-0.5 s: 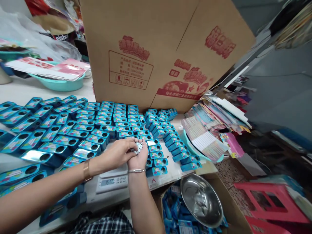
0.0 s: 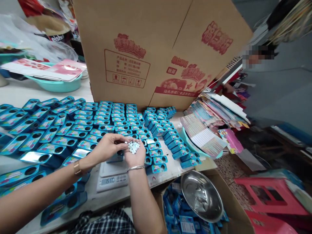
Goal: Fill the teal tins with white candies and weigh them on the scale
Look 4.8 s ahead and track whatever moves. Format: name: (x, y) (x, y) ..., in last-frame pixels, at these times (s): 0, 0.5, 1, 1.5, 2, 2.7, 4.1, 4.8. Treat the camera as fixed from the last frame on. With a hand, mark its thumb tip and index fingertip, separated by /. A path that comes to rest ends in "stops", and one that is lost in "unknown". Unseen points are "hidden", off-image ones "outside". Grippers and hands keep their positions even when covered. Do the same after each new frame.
handful of white candies: (133, 148) (146, 148) (146, 147) (135, 152) (175, 162) (185, 172) hidden (164, 161)
teal candy tin: (116, 155) (116, 155) (116, 155) (117, 156) (118, 157) (147, 166) (152, 162) (152, 162)
left hand: (129, 146)/(130, 146) (121, 142)/(122, 143) (117, 145)/(119, 145) (130, 149)/(136, 145) (118, 160)/(124, 154) (147, 169)/(152, 164) (136, 164)/(139, 142) (52, 224)/(63, 210)
right hand: (139, 139)/(139, 142) (149, 139)/(151, 143) (149, 140)/(150, 142) (140, 143)/(141, 146) (180, 155)/(182, 159) (190, 167)/(193, 171) unknown

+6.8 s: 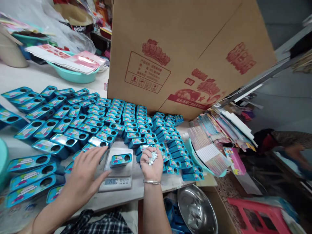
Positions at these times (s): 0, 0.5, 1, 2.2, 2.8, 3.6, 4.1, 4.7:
handful of white candies: (152, 158) (144, 160) (138, 153) (146, 155) (161, 157) (150, 154) (141, 150) (142, 152)
teal candy tin: (121, 159) (127, 155) (131, 137) (124, 146) (123, 155) stops
left hand: (108, 167)/(109, 149) (121, 158)/(128, 149) (130, 149)/(140, 147) (127, 151)/(130, 142) (116, 152)/(108, 127) (124, 162)/(126, 143) (136, 151)/(139, 147) (136, 154)/(138, 153)
right hand: (155, 147)/(156, 152) (151, 152)/(151, 155) (144, 145)/(145, 148) (152, 148)/(152, 150) (164, 150)/(167, 153) (156, 145)/(156, 148) (149, 141)/(147, 145) (149, 144)/(148, 148)

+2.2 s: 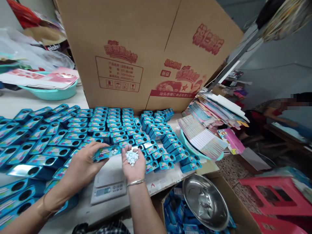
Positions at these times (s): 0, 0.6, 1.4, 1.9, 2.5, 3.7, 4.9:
handful of white candies: (132, 157) (147, 155) (135, 155) (126, 153) (127, 155) (131, 153) hidden
teal candy tin: (107, 153) (111, 162) stops
left hand: (107, 157)/(110, 148) (89, 162)/(77, 137) (105, 170)/(106, 149) (116, 155)/(121, 151) (119, 158)/(122, 157) (113, 157)/(119, 158) (128, 150)/(133, 144)
right hand: (137, 148)/(136, 150) (150, 148)/(152, 150) (141, 145)/(139, 148) (133, 142)/(130, 147) (134, 145)/(132, 149) (138, 145)/(137, 149) unknown

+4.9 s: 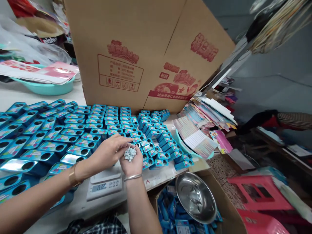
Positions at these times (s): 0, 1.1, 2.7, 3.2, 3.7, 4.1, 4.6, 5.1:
handful of white candies: hidden (181, 170) (144, 157) (133, 153) (130, 155) (124, 155) (124, 152) (133, 153)
teal candy tin: hidden (104, 163) (104, 163) (104, 163) (107, 162) (113, 145) (114, 144) (106, 158)
left hand: (127, 146)/(132, 140) (142, 178)/(146, 157) unknown

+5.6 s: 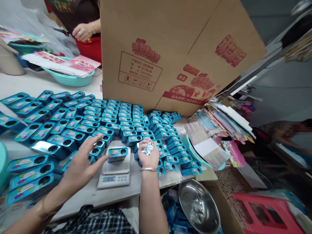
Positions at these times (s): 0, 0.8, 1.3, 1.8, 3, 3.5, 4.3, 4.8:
handful of white candies: (148, 148) (138, 146) (135, 146) stops
left hand: (109, 155)/(105, 137) (115, 159)/(115, 143) (124, 155)/(127, 145) (123, 153)/(123, 140) (131, 146)/(131, 146) (128, 147)/(133, 147) stops
right hand: (151, 140)/(152, 143) (144, 137)/(142, 141) (143, 136)/(140, 142) stops

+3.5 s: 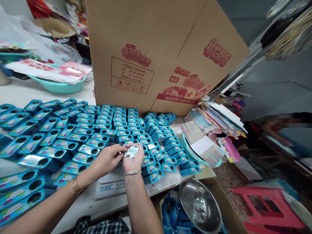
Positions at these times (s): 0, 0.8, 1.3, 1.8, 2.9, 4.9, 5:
handful of white candies: (132, 151) (133, 151) (131, 152) (133, 151) outside (181, 178) (189, 183)
teal candy tin: hidden hidden hidden hidden (120, 161) (154, 175) (154, 175)
left hand: (124, 154)/(129, 152) (125, 154)/(131, 152) (124, 156)/(130, 154) (127, 152)/(130, 152) (122, 169)/(122, 150) unknown
right hand: (138, 143)/(136, 148) (139, 141)/(136, 147) (138, 142)/(135, 147) (137, 141)/(136, 147) outside (186, 171)/(183, 171) (194, 176)/(189, 177)

